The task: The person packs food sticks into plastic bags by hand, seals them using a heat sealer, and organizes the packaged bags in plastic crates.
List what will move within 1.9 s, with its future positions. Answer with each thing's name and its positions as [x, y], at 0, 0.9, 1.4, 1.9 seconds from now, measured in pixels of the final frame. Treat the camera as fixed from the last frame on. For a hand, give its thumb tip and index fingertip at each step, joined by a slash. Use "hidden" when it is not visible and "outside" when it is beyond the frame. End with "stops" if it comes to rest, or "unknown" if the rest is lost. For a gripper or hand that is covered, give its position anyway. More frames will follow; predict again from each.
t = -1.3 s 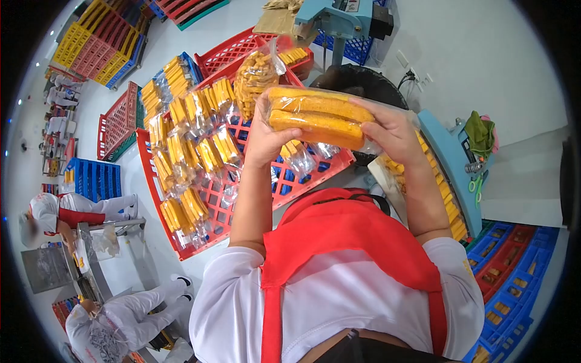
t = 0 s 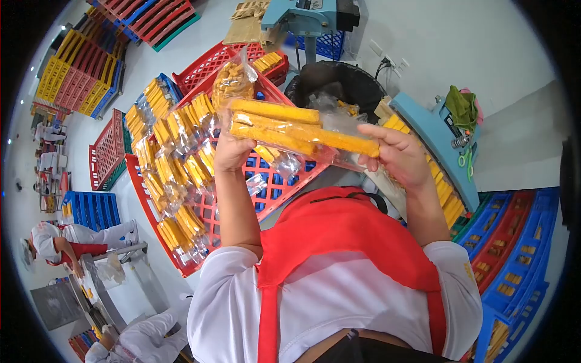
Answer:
clear plastic bag of yellow food sticks: [289, 130] [294, 136] [310, 137] [309, 138]
yellow food stick: [338, 141] [308, 135] hidden hidden
left hand: [253, 143]/[240, 98] [263, 153]/[232, 93] [288, 155]/[261, 90] [287, 137]/[271, 88]
right hand: [380, 148]/[360, 134] [358, 165]/[350, 136] [364, 168]/[356, 137] [366, 167]/[352, 129]

